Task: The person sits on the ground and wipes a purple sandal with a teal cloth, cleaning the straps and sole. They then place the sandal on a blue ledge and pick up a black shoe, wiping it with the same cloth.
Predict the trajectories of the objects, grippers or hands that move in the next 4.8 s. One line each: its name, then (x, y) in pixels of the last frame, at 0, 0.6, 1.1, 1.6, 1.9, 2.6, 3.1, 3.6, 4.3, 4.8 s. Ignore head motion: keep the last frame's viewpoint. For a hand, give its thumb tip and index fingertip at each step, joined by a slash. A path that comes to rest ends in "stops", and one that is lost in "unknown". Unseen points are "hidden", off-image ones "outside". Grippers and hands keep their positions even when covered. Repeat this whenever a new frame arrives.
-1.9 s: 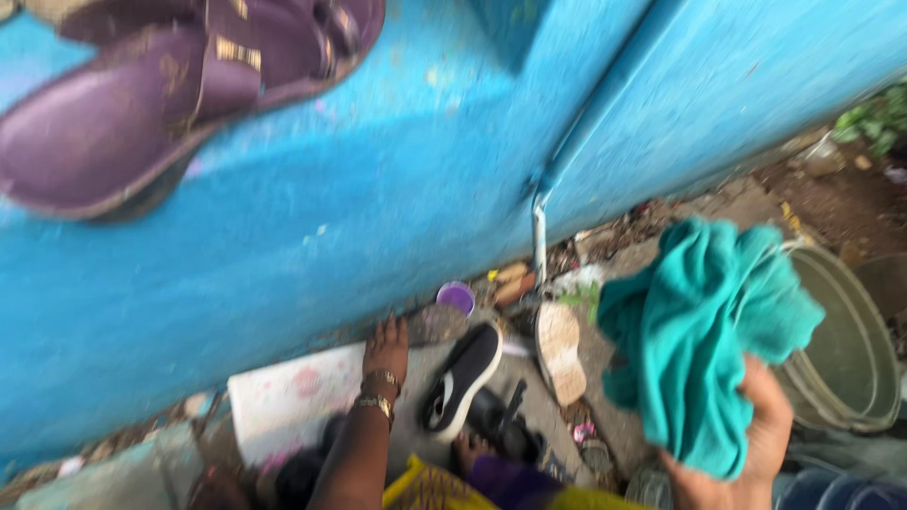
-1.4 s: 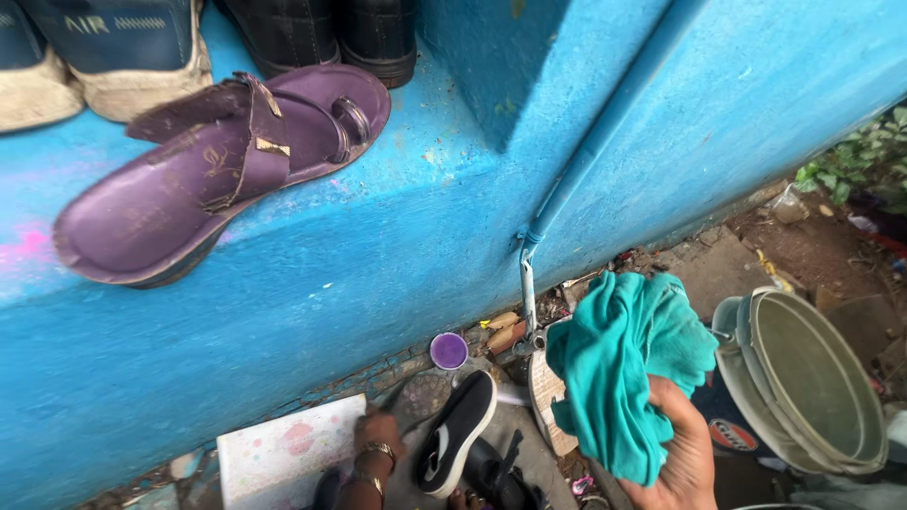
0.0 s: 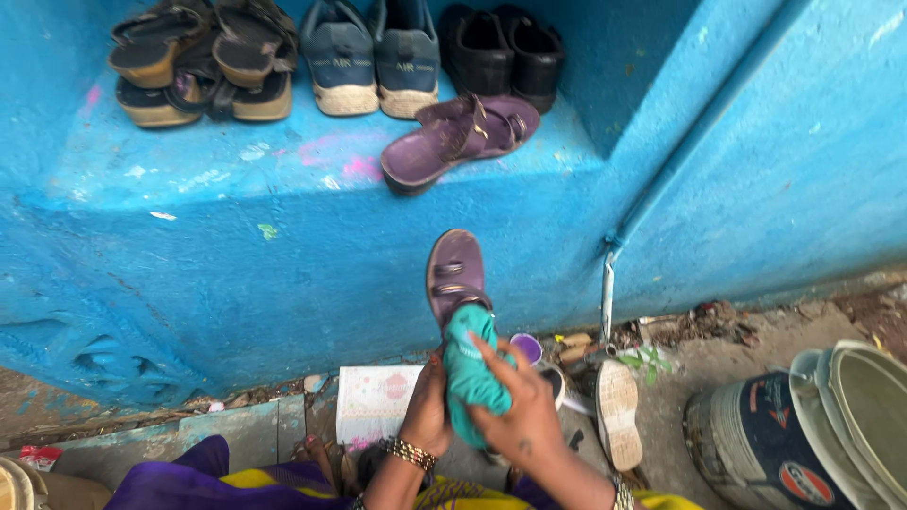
teal cloth: (475, 371) (482, 372) (575, 282) (484, 416) (457, 461) (461, 434) (450, 424) (453, 424) (473, 412) (460, 390)
purple sandal: (456, 305) (422, 309) (452, 327) (442, 320) (432, 325) (424, 330) (436, 331) (441, 335) (449, 322) (455, 324)
left hand: (431, 355)/(463, 339) (418, 346)/(432, 322) (460, 375)/(450, 329) (437, 373)/(442, 329) (438, 369)/(444, 352) (431, 358)/(437, 349) (438, 370)/(438, 344) (450, 381)/(441, 340) (481, 359)/(458, 343) (385, 348)/(385, 351)
right hand: (465, 406)/(472, 336) (487, 410)/(482, 369) (586, 314)/(582, 278) (491, 430)/(469, 398) (480, 472)/(448, 445) (486, 454)/(456, 409) (469, 444)/(450, 404) (463, 442)/(452, 404) (494, 421)/(472, 388) (485, 409)/(463, 374)

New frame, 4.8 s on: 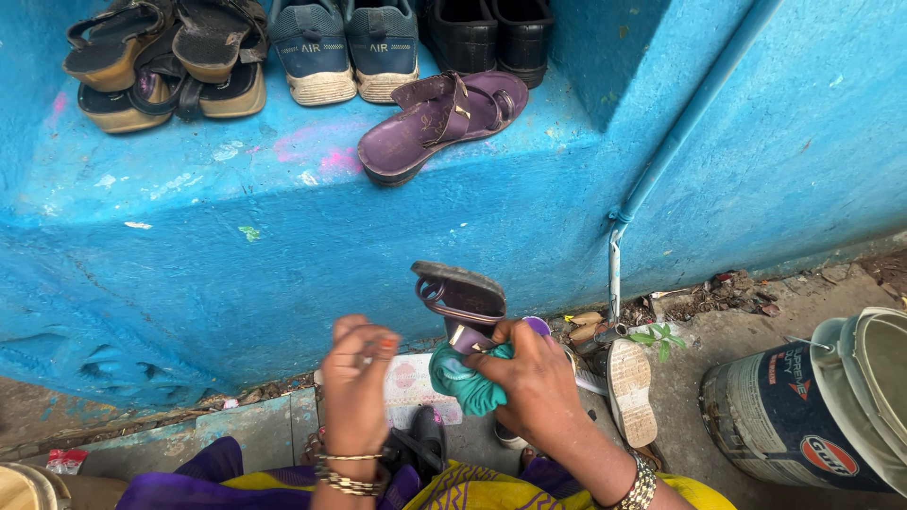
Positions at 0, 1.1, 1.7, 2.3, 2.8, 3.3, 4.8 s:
teal cloth: (468, 377) (490, 376) (569, 316) (514, 332) (541, 303) (578, 281) (483, 345)
purple sandal: (462, 315) (484, 293) (456, 322) (475, 339) (500, 384) (487, 350) (480, 332)
left hand: (396, 337)/(396, 340) (353, 351)/(331, 316) (440, 343)/(440, 317) (458, 371)/(452, 331) (479, 398)/(476, 354) (476, 381)/(464, 359) (485, 412)/(476, 347)
right hand: (492, 395)/(470, 361) (496, 384)/(492, 360) (563, 342)/(556, 288) (524, 352)/(502, 315) (521, 323)/(521, 298) (583, 300)/(584, 259) (493, 356)/(474, 337)

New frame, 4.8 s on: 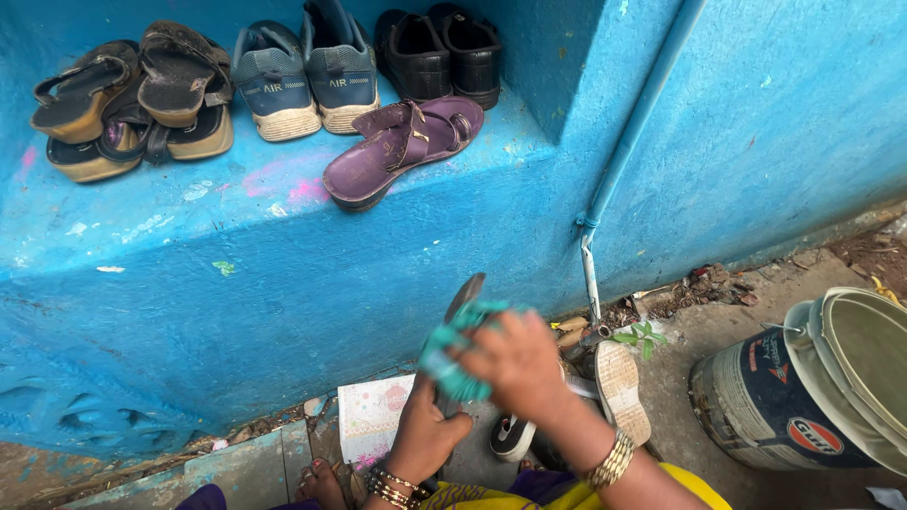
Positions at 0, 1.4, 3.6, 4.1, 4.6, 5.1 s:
teal cloth: (458, 351) (461, 342) (480, 363) (489, 365) (509, 337) (510, 365)
purple sandal: (458, 340) (429, 352) (425, 329) (432, 323) (466, 296) (410, 339)
left hand: (468, 419)/(455, 355) (401, 368)/(463, 355) unknown
right hand: (469, 362)/(447, 344) (456, 378)/(470, 303) (466, 369)/(463, 319) (477, 361)/(478, 310) (492, 327)/(486, 289) (510, 377)/(484, 339)

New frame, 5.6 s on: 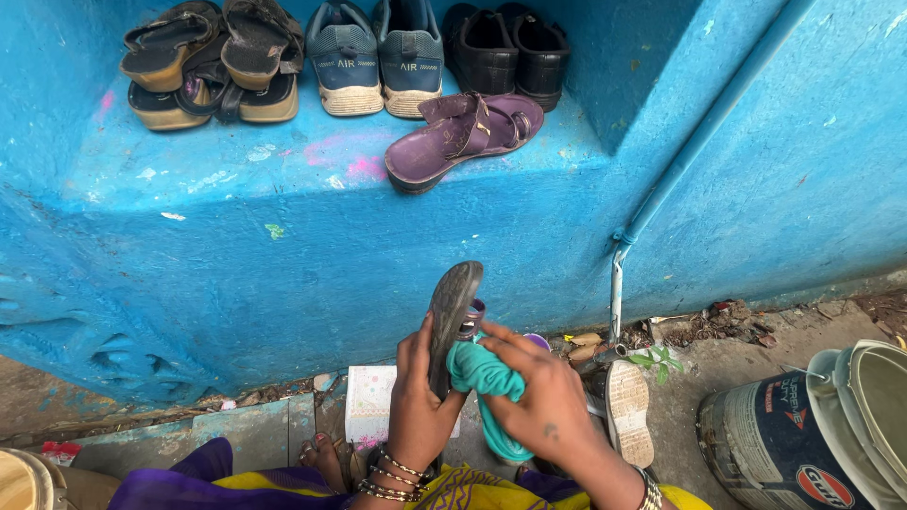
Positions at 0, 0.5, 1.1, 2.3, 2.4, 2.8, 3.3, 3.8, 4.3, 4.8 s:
teal cloth: (489, 385) (665, 291) (536, 321) (471, 416) (469, 417) (470, 409) (475, 401) (465, 408) (544, 317) (518, 385)
purple sandal: (452, 329) (420, 338) (461, 360) (466, 321) (469, 320) (475, 309) (480, 311) (466, 319) (447, 346) (480, 361)
left hand: (466, 381)/(425, 311) (452, 372)/(417, 316) (479, 405)/(461, 344) (452, 324)/(421, 301) (461, 315)/(433, 301) (464, 294)/(435, 291) (380, 298)/(376, 296) (393, 356)/(379, 321) (435, 370)/(437, 353) (463, 399)/(459, 391)
right hand: (493, 390)/(482, 340) (660, 302)/(672, 269) (549, 325)/(550, 273) (469, 425)/(452, 386) (469, 423)/(453, 386) (471, 417)/(456, 378) (474, 412)/(462, 371) (464, 424)/(447, 386) (535, 330)/(540, 293) (504, 396)/(481, 370)

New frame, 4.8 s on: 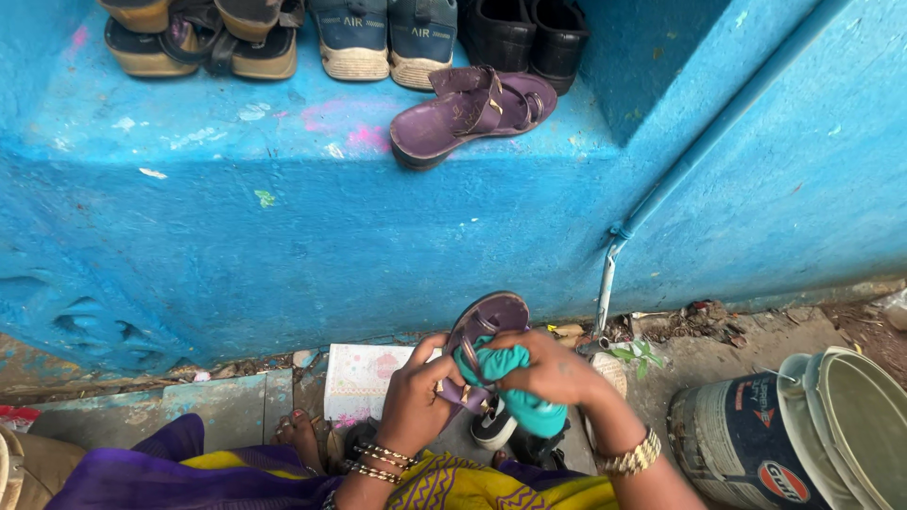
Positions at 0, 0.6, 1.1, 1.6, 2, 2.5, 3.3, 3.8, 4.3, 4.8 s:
teal cloth: (513, 377) (486, 326) (547, 287) (524, 322) (482, 361) (476, 423) (476, 430) (497, 392) (485, 392) (473, 386)
purple sandal: (475, 350) (459, 342) (445, 333) (435, 329) (453, 336) (447, 332) (415, 322) (454, 352) (452, 364) (449, 363)
left hand: (455, 388)/(452, 379) (444, 377)/(446, 367) (422, 376)/(433, 358) (428, 363)/(430, 344) (441, 372)/(429, 350) (455, 372)/(413, 327) (424, 355)/(457, 350) (473, 399)/(478, 358) (485, 426)/(493, 372) (482, 427)/(488, 369)
right hand: (499, 387)/(476, 359) (486, 356)/(465, 315) (537, 312)/(534, 279) (545, 340)/(514, 312) (492, 375)/(474, 337) (484, 446)/(459, 403) (502, 457)/(472, 427) (512, 404)/(490, 372) (502, 406)/(482, 371) (492, 397)/(475, 368)

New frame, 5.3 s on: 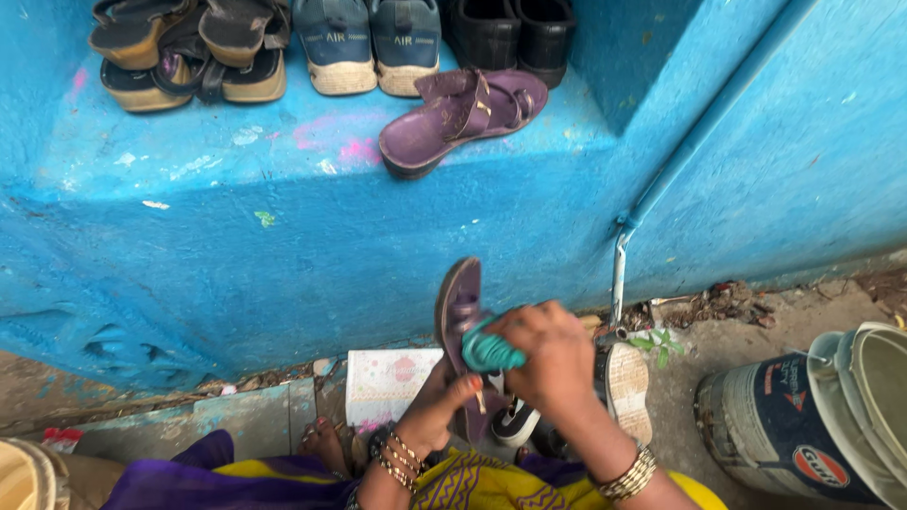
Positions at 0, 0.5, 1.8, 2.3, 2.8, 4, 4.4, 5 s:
teal cloth: (492, 348) (485, 387) (480, 407) (494, 329) (470, 381) (497, 352) (455, 408) (461, 382)
purple sandal: (465, 347) (436, 333) (435, 332) (449, 335) (414, 324) (433, 327) (420, 316) (438, 316)
left hand: (472, 379)/(490, 355) (406, 337)/(476, 333) (415, 356)/(464, 340) (424, 351)/(445, 313) (420, 346)/(419, 327) (426, 345)/(447, 333) (424, 334)/(445, 335) (448, 353)/(468, 347)
right hand: (511, 354)/(495, 337) (507, 405)/(487, 371) (507, 431)/(470, 386) (503, 358)/(488, 316) (465, 427)/(443, 417) (507, 373)/(483, 338) (471, 441)/(439, 424) (467, 420)/(448, 408)

